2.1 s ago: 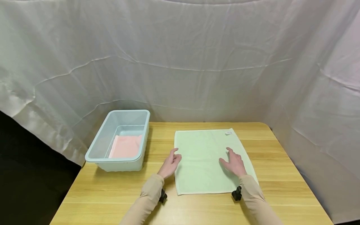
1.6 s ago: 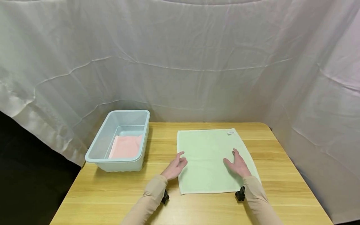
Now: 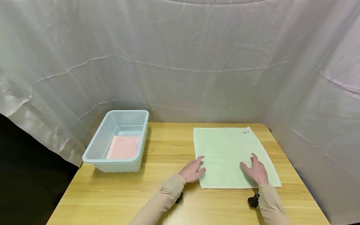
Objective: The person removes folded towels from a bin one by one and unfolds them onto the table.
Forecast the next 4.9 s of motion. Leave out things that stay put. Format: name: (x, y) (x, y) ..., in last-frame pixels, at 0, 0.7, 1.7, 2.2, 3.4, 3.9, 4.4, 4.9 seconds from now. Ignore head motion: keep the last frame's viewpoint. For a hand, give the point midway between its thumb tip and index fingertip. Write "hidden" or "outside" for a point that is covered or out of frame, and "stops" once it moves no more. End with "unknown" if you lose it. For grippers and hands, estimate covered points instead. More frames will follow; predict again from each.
light green towel: (231, 156) (239, 153) (246, 150) stops
left hand: (206, 162) (214, 160) (220, 158) (220, 158) (203, 150) (191, 145) (168, 134) (138, 126)
right hand: (249, 157) (260, 153) unknown

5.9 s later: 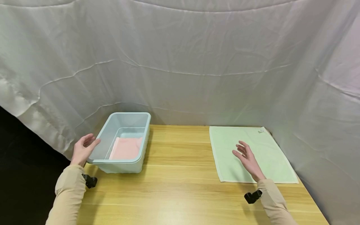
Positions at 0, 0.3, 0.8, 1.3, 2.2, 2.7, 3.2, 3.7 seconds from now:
light blue plastic bin: (122, 142) (122, 142) (124, 142) (133, 142) (155, 146) (165, 149) (171, 152) (175, 154)
pink towel: (127, 149) (127, 149) (129, 149) (137, 148) (158, 154) (166, 157) (172, 160) (177, 163)
left hand: (98, 137) (98, 141) (100, 144) (110, 145) (131, 149) (140, 152) (147, 155) (151, 158)

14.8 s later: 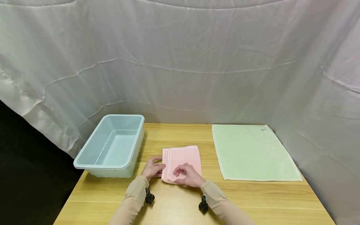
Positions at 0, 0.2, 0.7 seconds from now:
right hand: (175, 179) (176, 179) (176, 171)

